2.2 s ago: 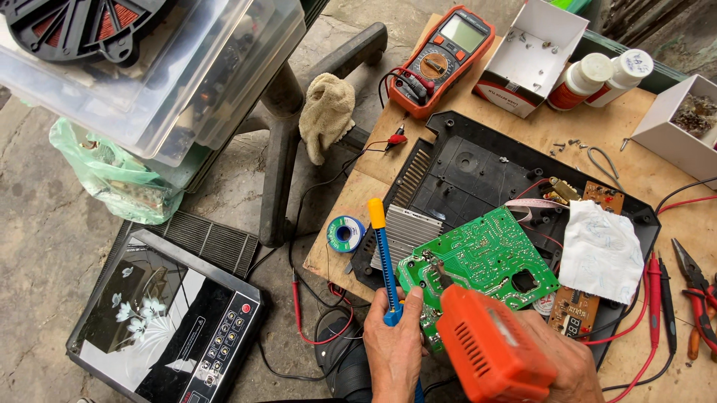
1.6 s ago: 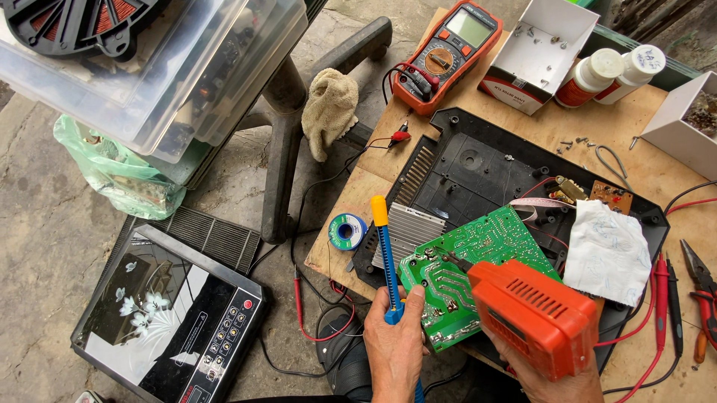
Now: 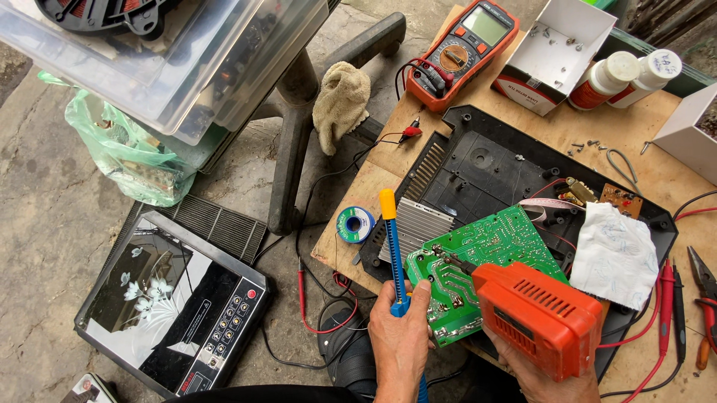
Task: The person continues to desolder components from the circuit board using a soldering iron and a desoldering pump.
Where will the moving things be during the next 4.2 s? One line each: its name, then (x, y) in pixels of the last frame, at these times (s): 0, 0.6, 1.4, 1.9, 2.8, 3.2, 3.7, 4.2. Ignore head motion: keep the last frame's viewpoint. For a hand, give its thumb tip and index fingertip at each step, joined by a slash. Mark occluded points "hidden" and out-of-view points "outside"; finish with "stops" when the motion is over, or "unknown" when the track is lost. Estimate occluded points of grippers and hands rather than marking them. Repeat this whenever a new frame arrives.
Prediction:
orange soldering gun: (538, 316) (548, 316) (547, 320) (548, 322) (549, 323) (548, 322) (553, 323) (544, 319)
blue and yellow desoldering pump: (400, 302) (401, 301) (401, 302) (403, 302) (402, 301) (402, 302) (402, 302) (366, 321)
left hand: (424, 282)/(419, 294) (424, 282)/(420, 296) (425, 282)/(421, 295) (425, 282)/(421, 295) (425, 281)/(421, 294) (425, 281)/(421, 294) (426, 281)/(422, 292) (391, 290)/(390, 301)
right hand: (532, 323)/(494, 313) (497, 332)/(513, 299) (497, 338)/(514, 296) (496, 334)/(517, 293) (497, 335)/(518, 294) (496, 335)/(516, 294) (497, 340)/(509, 315) (490, 332)/(505, 314)

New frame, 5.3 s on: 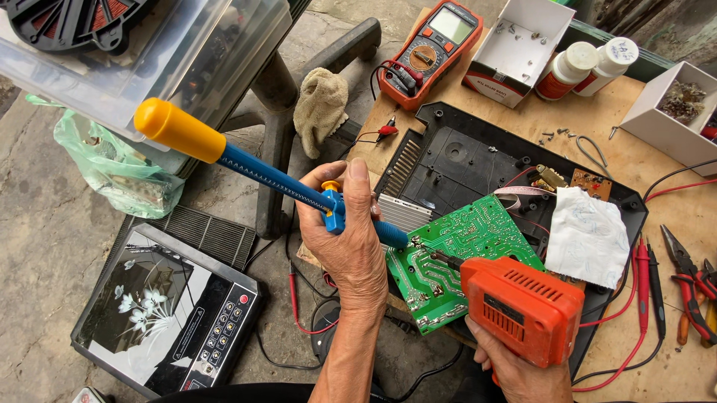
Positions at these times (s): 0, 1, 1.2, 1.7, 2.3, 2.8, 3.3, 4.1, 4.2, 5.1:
orange soldering gun: (520, 306) (519, 306) (517, 308) (517, 308) (518, 307) (518, 308) (571, 315) outside outside (550, 301)
blue and yellow desoldering pump: (325, 206) (337, 203) (334, 203) (336, 203) (337, 195) (341, 186) (325, 202) (372, 388) outside (319, 287)
left hand: (356, 164)/(343, 169) (376, 164)/(359, 172) (371, 164)/(353, 172) (374, 165)/(357, 171) (374, 157)/(358, 167) (380, 148)/(362, 165) (390, 174)/(328, 149) (375, 394)/(383, 367) outside/(380, 393) (353, 267)/(340, 257)
right hand: (472, 324)/(491, 283) (470, 325)/(480, 327) (469, 326)/(471, 319) (469, 326)/(475, 344) (469, 326)/(477, 349) (470, 325)/(478, 351) (508, 333)/(517, 309) (652, 368)/(667, 319) (694, 356)/(702, 309) (496, 326)/(492, 329)

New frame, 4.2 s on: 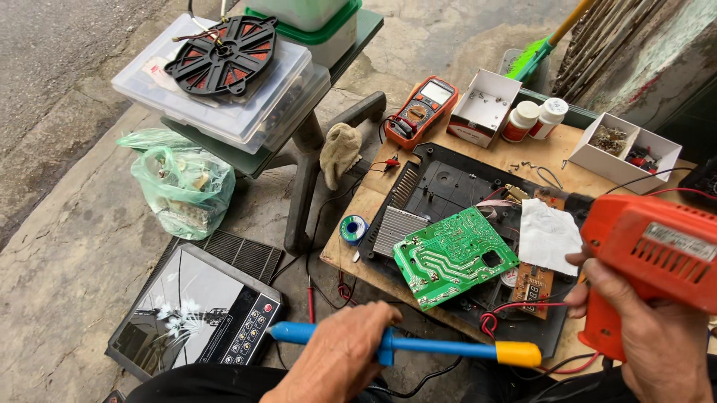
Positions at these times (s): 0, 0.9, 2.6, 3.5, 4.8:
orange soldering gun: (650, 255) (519, 277) (560, 254) (508, 272) (488, 278)
blue and yellow desoldering pump: (390, 344) (343, 256) (374, 361) (401, 366) (323, 192)
left hand: (373, 353)/(389, 328) (369, 240)/(359, 237) (409, 350)/(417, 352) (446, 350)/(444, 346) (349, 173)/(336, 173)
right hand: (587, 264)/(591, 239) (480, 300)/(478, 304) (508, 277)/(502, 262) (462, 293)/(454, 292) (459, 304)/(472, 265)

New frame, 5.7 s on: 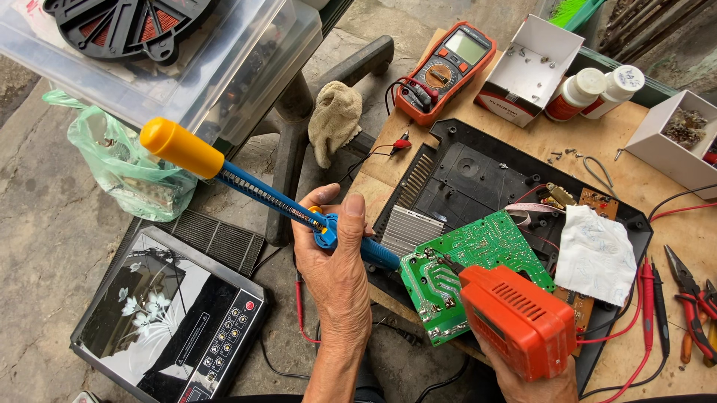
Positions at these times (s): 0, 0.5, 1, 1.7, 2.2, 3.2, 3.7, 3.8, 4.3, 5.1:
orange soldering gun: (518, 318) (517, 317) (514, 312) (521, 310) (522, 311) (522, 312) (521, 313) (520, 313) (557, 325) outside
blue and yellow desoldering pump: (317, 224) (315, 224) (315, 224) (329, 209) (346, 200) (346, 197) (347, 197) (346, 197) (298, 216) (429, 400)
left hand: (353, 200)/(336, 190) (351, 199)/(334, 189) (351, 198)/(335, 190) (364, 182)/(344, 175) (377, 173)/(359, 169) (373, 171)/(360, 171) (375, 173)/(364, 182) (372, 172)/(363, 182) (322, 192)/(315, 183) outside/(436, 363)
right hand: (481, 337)/(483, 298) (478, 336)/(494, 304) (475, 330)/(496, 289) (480, 328)/(500, 285) (480, 329)/(493, 292) (480, 329)/(495, 289) (478, 330)/(493, 295) (479, 332)/(491, 298) (499, 343)/(517, 328) (683, 300)/(666, 267)

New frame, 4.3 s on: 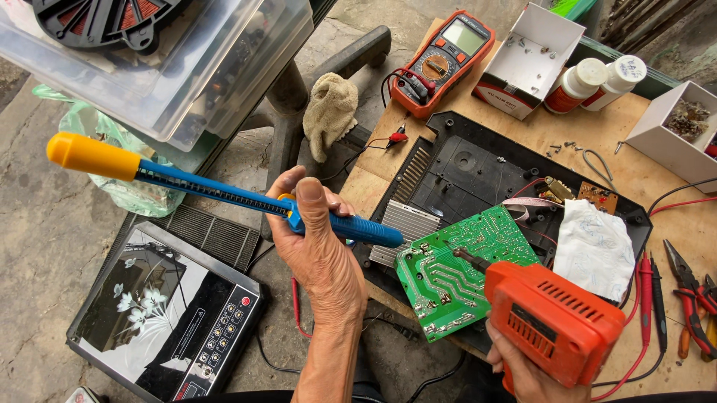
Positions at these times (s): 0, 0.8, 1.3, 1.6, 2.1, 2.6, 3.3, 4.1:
orange soldering gun: (551, 319) outside outside (675, 322) (579, 318) (616, 321) (524, 304) (513, 304)
blue and yellow desoldering pump: (285, 209) (418, 395) outside (436, 401) outside (427, 397) (349, 177) (344, 171)
left hand: (308, 184)/(303, 176) outside/(426, 358) outside/(420, 383) (405, 402)/(411, 380) outside/(456, 381) (410, 398)/(424, 375) (392, 140)/(371, 142) (374, 143)/(366, 145)
right hand: (493, 337)/(511, 322) (676, 293)/(660, 260) (625, 341)/(584, 330) (579, 340)/(563, 310) (503, 333)/(495, 295) (544, 336)/(530, 305) (484, 335)/(491, 296) (493, 328)/(470, 308)

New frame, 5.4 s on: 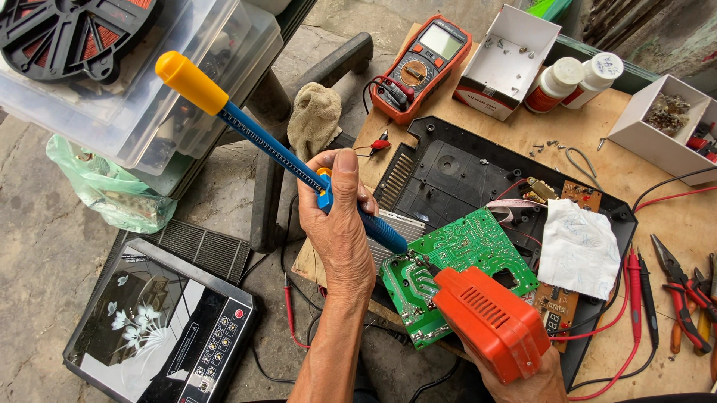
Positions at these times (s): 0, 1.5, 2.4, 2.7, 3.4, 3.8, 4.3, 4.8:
orange soldering gun: (491, 320) (500, 317) (515, 309) (526, 313) (570, 363) (584, 373) (556, 348) (604, 358)
blue and yellow desoldering pump: (324, 189) (334, 188) (228, 253) (282, 294) (377, 209) (373, 229) (386, 240) (386, 240)
left hand: (347, 156)/(343, 161) (362, 156)/(353, 173) (247, 218)/(246, 216) (309, 279)/(280, 254) (382, 232)/(361, 187) (377, 249)/(356, 202) (381, 299)/(375, 279) (406, 308)/(389, 287)
right hand: (468, 349)/(486, 317) (478, 330)/(455, 310) (470, 332)/(493, 281) (477, 326)/(472, 332) (509, 364)/(491, 368) (522, 377)/(503, 377) (500, 364)/(492, 361) (632, 393)/(647, 369)

